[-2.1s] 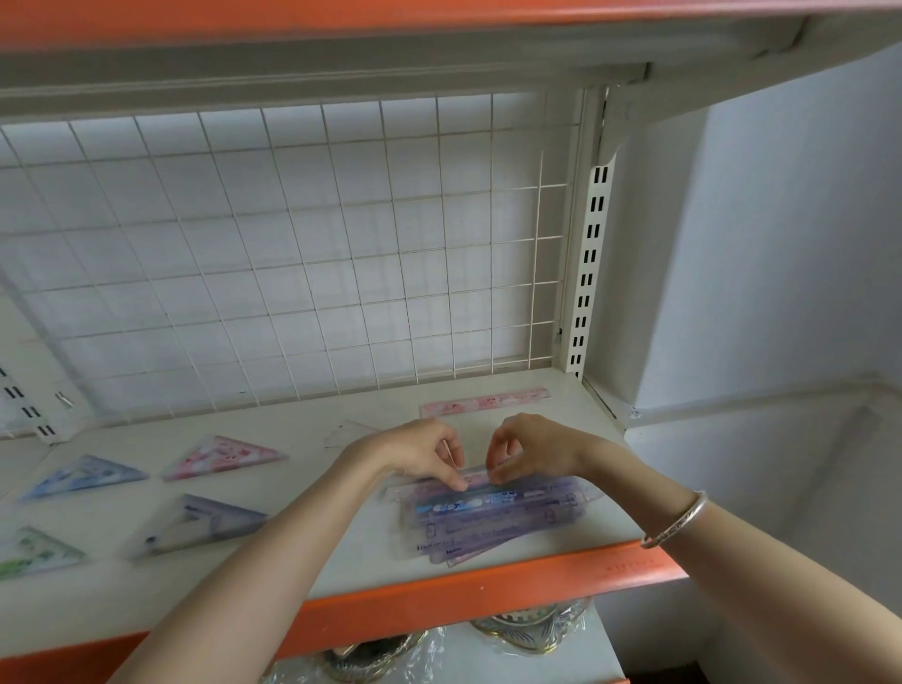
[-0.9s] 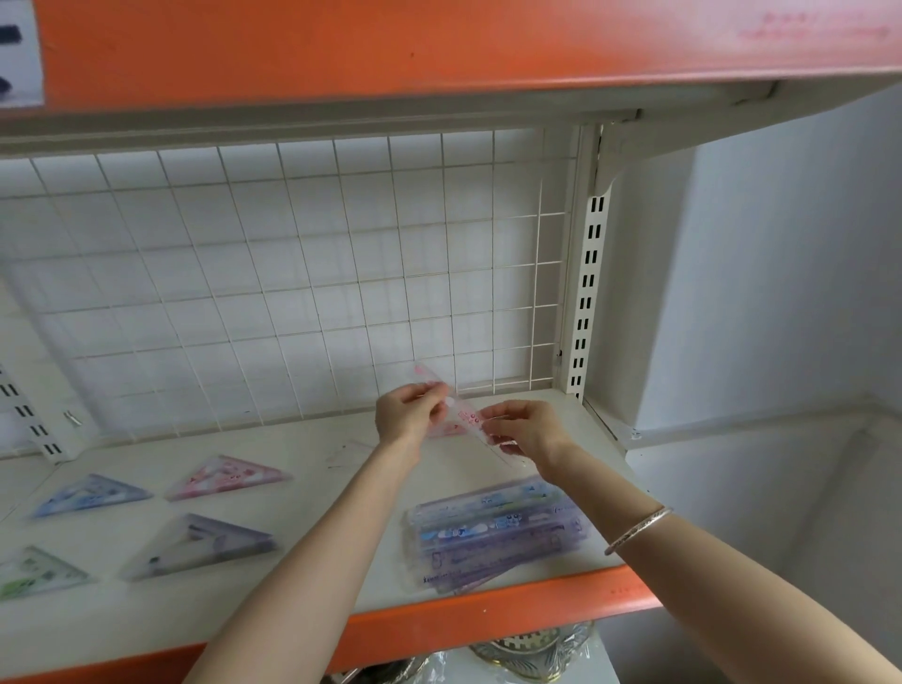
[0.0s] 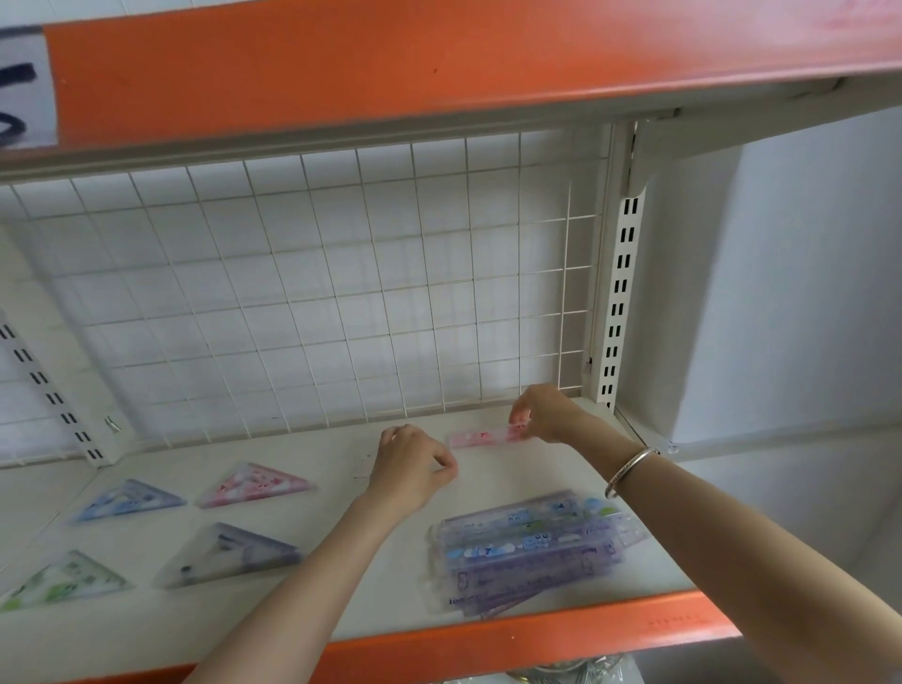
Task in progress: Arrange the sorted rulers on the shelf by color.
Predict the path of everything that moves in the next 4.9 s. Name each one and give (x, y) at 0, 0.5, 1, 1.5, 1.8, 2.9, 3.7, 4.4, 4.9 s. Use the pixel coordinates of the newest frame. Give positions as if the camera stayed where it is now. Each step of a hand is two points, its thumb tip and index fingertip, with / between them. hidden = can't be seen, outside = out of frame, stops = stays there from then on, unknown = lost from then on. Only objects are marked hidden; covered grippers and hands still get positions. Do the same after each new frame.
blue patterned ruler: (519, 516) (519, 516) (519, 516) (519, 516) (536, 520) (516, 500) (495, 462) (466, 422) (468, 424)
blue patterned ruler: (516, 546) (516, 546) (516, 546) (516, 546) (516, 546) (516, 546) (497, 471) (479, 468) (486, 448)
left hand: (458, 458)/(458, 457) (469, 471)/(468, 463) (514, 528)/(501, 504) (528, 556)/(510, 531) (524, 538)/(515, 513) (512, 527)/(506, 502) (482, 478)/(492, 462) (451, 441)/(460, 415) (468, 451)/(470, 424)
right hand: (520, 434)/(513, 424) (523, 438)/(513, 430) (511, 466)/(507, 459) (514, 477)/(507, 473) (519, 464)/(519, 469) (534, 456)/(546, 479) (530, 422)/(550, 398) (533, 428)/(545, 400) (551, 424)/(562, 397)

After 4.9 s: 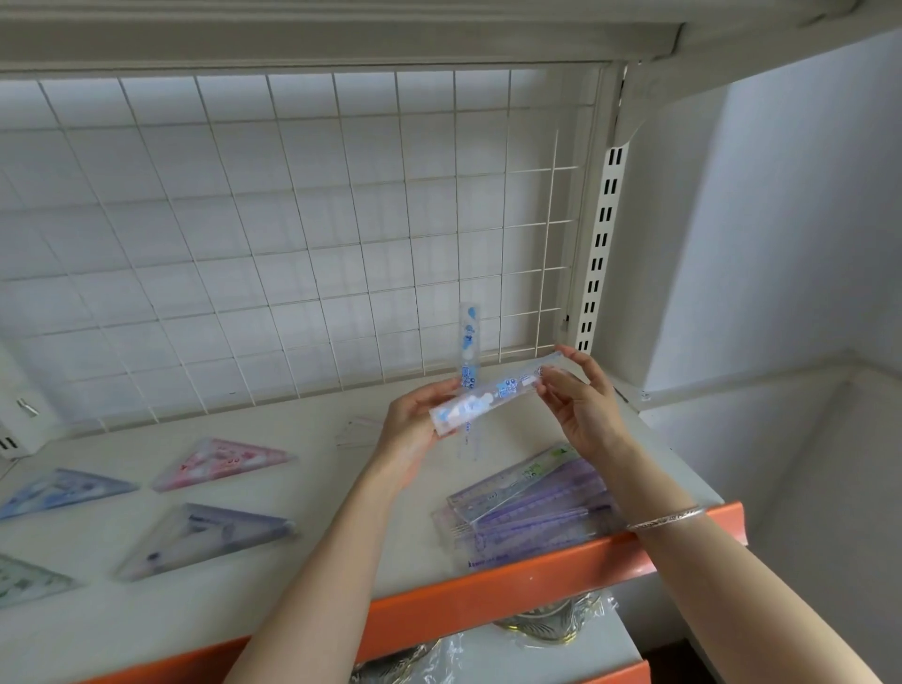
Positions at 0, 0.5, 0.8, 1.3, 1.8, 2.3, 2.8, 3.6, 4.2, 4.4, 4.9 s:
blue patterned ruler: (469, 374) (440, 384) (436, 385) (445, 400) (450, 401) (466, 383) (472, 399) (492, 417) (513, 422) stops
blue patterned ruler: (496, 394) (485, 375) (473, 385) (459, 397) (459, 400) (469, 383) (475, 399) (492, 417) (513, 422) stops
left hand: (463, 406)/(462, 380) (461, 403)/(456, 392) (468, 402)/(461, 376) (486, 415)/(478, 384) (483, 415)/(477, 386) (436, 386)/(434, 372) (424, 385)/(427, 381) (428, 409)/(430, 406) (495, 442)/(494, 436) (512, 489)/(492, 467) (496, 504)/(484, 476)
right hand: (544, 374)/(554, 347) (540, 376)/(556, 361) (528, 382)/(546, 374) (509, 398)/(522, 392) (498, 417)/(491, 385) (502, 398)/(495, 374) (510, 405)/(495, 385) (531, 421)/(512, 406) (534, 442)/(519, 426) (544, 464)/(523, 450) (547, 488)/(528, 473)

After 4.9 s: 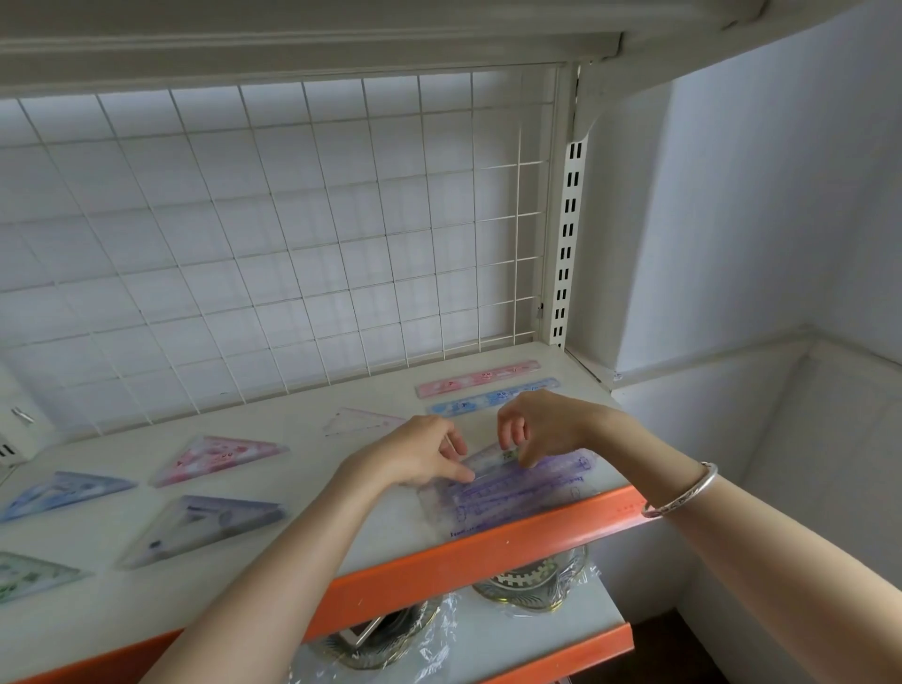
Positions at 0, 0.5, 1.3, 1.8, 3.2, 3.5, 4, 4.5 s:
green patterned ruler: (486, 460) (483, 454) (487, 419) (505, 324) (488, 436) (505, 437) stops
left hand: (476, 480)/(465, 456) (472, 468)/(464, 447) (431, 428)/(431, 413) (486, 383)/(484, 383) (428, 407)/(426, 395) (450, 418)/(445, 408) (518, 516)/(499, 455) (509, 492)/(489, 468)
right hand: (522, 463)/(505, 451) (515, 458)/(500, 445) (522, 427)/(508, 409) (482, 352)/(500, 346) (514, 425)/(500, 416) (506, 436)/(494, 423) (534, 496)/(510, 451) (537, 483)/(532, 456)

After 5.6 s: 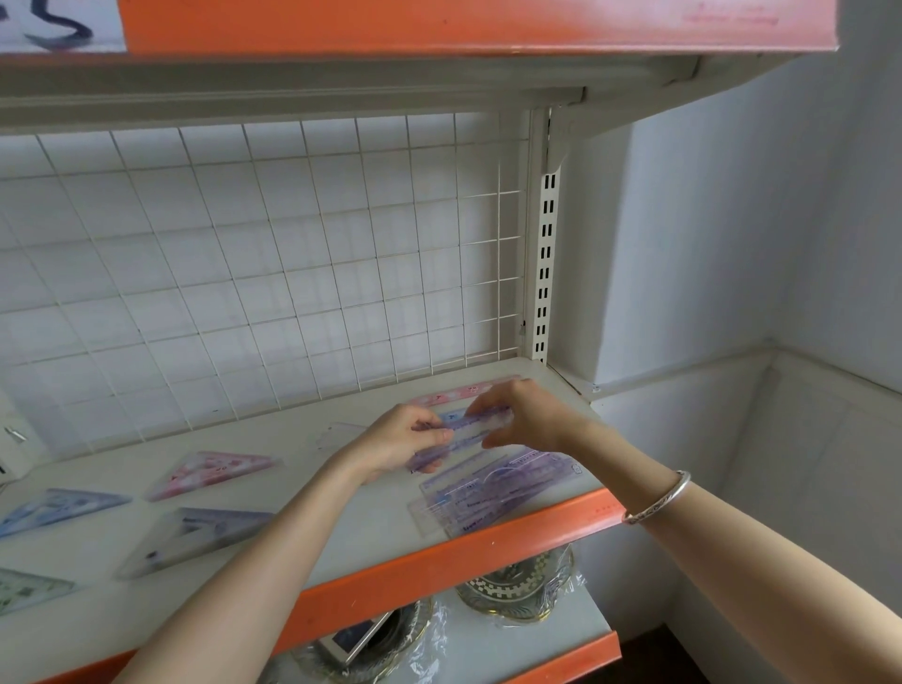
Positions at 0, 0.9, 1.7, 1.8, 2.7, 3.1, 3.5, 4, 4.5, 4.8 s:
small bunch of purple rulers: (462, 433) (461, 430) (401, 465) (390, 473) (396, 459) (411, 427) (426, 423) (401, 416) (368, 401) (353, 406)
pile of purple rulers: (498, 491) (498, 491) (498, 491) (498, 491) (498, 491) (498, 491) (494, 491) (497, 492) (455, 512) (434, 515)
left hand: (448, 436)/(446, 440) (451, 453)/(436, 435) (380, 494)/(383, 470) (368, 505)/(374, 471) (368, 483)/(373, 456) (391, 456)/(393, 431) (408, 452)/(407, 427) (385, 446)/(384, 423) (352, 432)/(350, 407) (336, 438)/(336, 415)
right hand: (482, 445)/(466, 414) (480, 435)/(465, 409) (430, 469)/(415, 447) (418, 476)/(405, 456) (446, 443)/(435, 430) (505, 467)/(479, 443) (515, 507)/(469, 458) (501, 507)/(479, 476) (456, 520)/(435, 486) (436, 524)/(417, 490)

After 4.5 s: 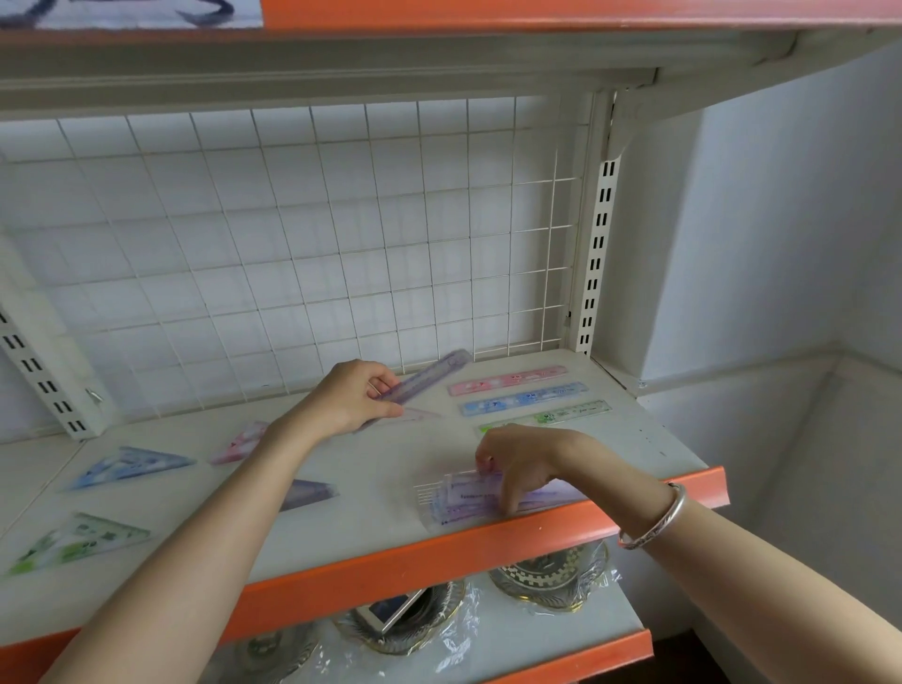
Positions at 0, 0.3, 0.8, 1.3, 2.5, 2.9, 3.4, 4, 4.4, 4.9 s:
small bunch of purple rulers: (419, 382) (405, 386) (415, 396) (438, 409) (436, 409) (435, 386) (445, 398) (448, 400) (414, 359) (414, 333)
pile of purple rulers: (500, 495) (480, 497) (422, 518) (434, 514) stops
clear pink-tinted ruler: hidden hidden hidden hidden (443, 496) (452, 454) (466, 427) (474, 419) (510, 396) (496, 330)
left hand: (403, 411)/(401, 387) (388, 416)/(387, 394) (400, 424)/(399, 401) (427, 432)/(426, 410) (422, 433)/(421, 408) (421, 416)/(419, 406) (434, 450)/(429, 421) (431, 442)/(409, 421) (401, 388)/(377, 384) (405, 360)/(381, 360)
right hand: (503, 503)/(481, 469) (483, 505)/(463, 472) (421, 530)/(385, 493) (463, 417)/(466, 411) (477, 505)/(459, 471) (485, 464)/(474, 432) (488, 445)/(481, 416) (496, 450)/(482, 379) (534, 421)/(522, 391) (529, 360)/(517, 329)

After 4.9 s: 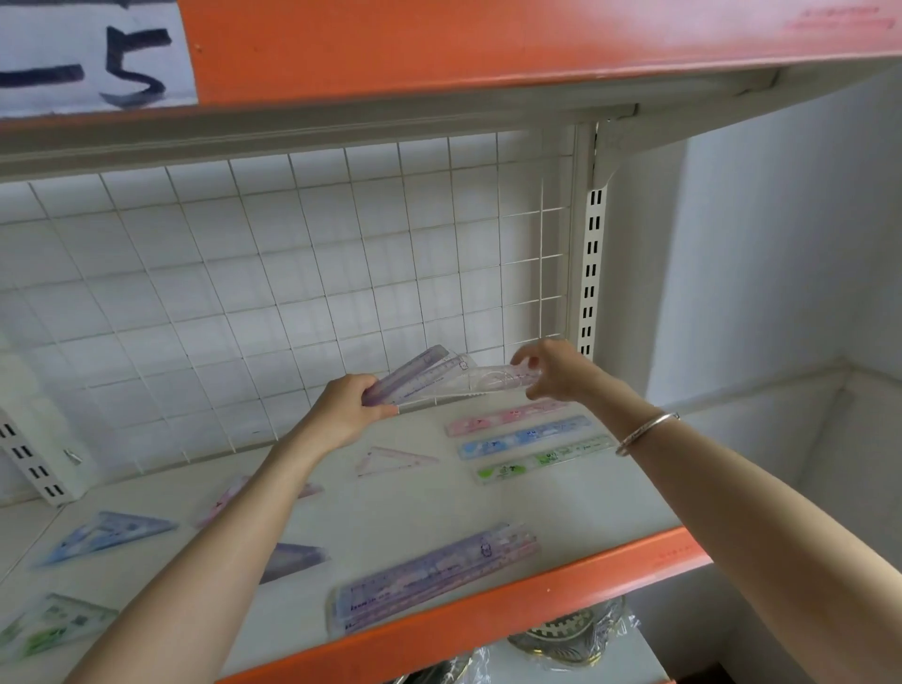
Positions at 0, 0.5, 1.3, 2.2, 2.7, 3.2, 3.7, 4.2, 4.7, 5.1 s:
pink patterned ruler: (507, 416) (507, 416) (507, 416) (496, 416) (486, 425) stops
blue patterned ruler: (524, 437) (524, 437) (524, 437) (524, 437) (524, 437) (503, 442) (500, 446) (497, 454) stops
blue patterned ruler: (524, 437) (524, 437) (524, 437) (524, 437) (524, 437) (503, 442) (500, 446) (497, 454) stops
green patterned ruler: (545, 458) (545, 458) (545, 458) (545, 458) (545, 458) (545, 458) (545, 458) (518, 470) (525, 480) (534, 479)
small bunch of purple rulers: (404, 377) (408, 371) (421, 371) (442, 375) (433, 383) (441, 392) (437, 401) (441, 411) (447, 417) (452, 416)
clear pink-tinted ruler: (486, 381) (488, 362) (495, 367) (494, 393) (494, 393) (494, 393) (494, 393) (494, 393) (494, 393) hidden
left hand: (396, 405)/(371, 408) (398, 400)/(373, 400) (410, 399)/(389, 397) (428, 400)/(410, 403) (419, 411)/(399, 411) (426, 421)/(404, 418) (423, 429)/(401, 428) (426, 440)/(401, 439) (434, 446)/(413, 446) (439, 446)/(422, 449)
right hand: (526, 396)/(512, 364) (524, 393)/(508, 372) (523, 399)/(508, 385) (512, 427)/(497, 414) (511, 437)/(499, 419) (516, 442)/(505, 426) (517, 450)/(505, 437) (527, 465)/(515, 449) (537, 480)/(524, 464) (487, 418)/(494, 421)

